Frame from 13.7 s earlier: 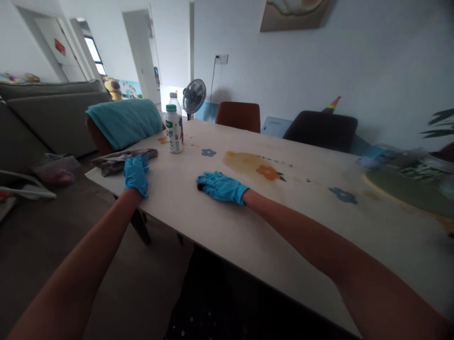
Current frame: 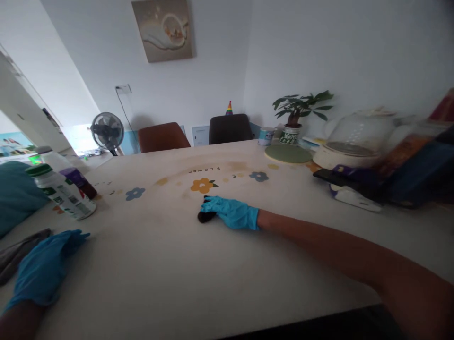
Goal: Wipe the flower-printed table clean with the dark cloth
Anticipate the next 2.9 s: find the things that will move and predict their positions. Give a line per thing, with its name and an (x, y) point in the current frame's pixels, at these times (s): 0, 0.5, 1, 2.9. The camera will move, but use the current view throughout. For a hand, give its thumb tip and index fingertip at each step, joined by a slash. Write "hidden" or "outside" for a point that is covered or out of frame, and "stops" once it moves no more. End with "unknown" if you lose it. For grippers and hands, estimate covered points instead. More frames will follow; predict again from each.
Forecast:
dark wiping cloth: (206, 213) (248, 205) (182, 241) (189, 170)
right hand: (218, 214)/(200, 210) (258, 211)/(244, 200) (196, 243)/(175, 241) (191, 175)/(187, 170)

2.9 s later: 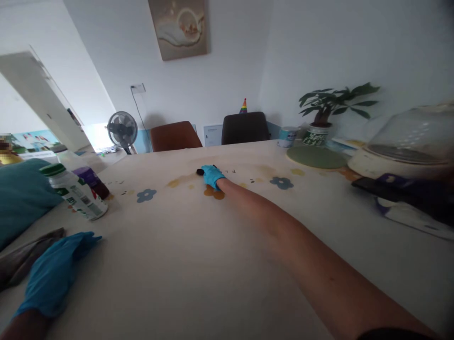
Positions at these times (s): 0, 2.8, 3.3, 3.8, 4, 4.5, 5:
dark wiping cloth: (201, 172) (268, 175) (198, 206) (183, 186) (176, 198) (211, 218) (227, 191)
right hand: (204, 178)/(199, 171) (271, 179)/(267, 177) (206, 206)/(196, 200) (185, 190)/(178, 186) (178, 201)/(173, 196) (215, 231)/(206, 214) (222, 195)/(226, 195)

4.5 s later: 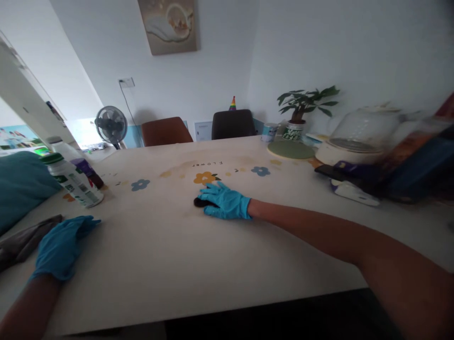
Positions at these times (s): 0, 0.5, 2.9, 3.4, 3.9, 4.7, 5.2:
dark wiping cloth: (201, 201) (216, 179) (256, 188) (211, 227) (200, 228) (243, 193) (176, 185)
right hand: (204, 211)/(196, 199) (211, 182)/(215, 183) (257, 190)/(253, 188) (221, 232)/(202, 218) (207, 227)/(193, 222) (246, 197)/(239, 191) (179, 188)/(177, 183)

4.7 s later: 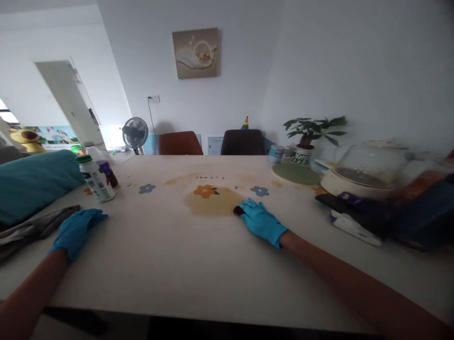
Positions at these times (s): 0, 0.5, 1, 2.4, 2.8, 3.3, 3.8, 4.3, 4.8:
dark wiping cloth: (239, 210) (178, 193) (209, 180) (177, 211) (178, 190) (219, 183) (206, 198) (219, 196) (224, 195)
right hand: (241, 214)/(236, 207) (179, 196)/(179, 191) (208, 184)/(208, 183) (175, 215)/(174, 205) (180, 193)/(180, 193) (220, 186)/(220, 185) (205, 189)/(198, 187) (231, 192)/(227, 195) (250, 195)/(247, 196)

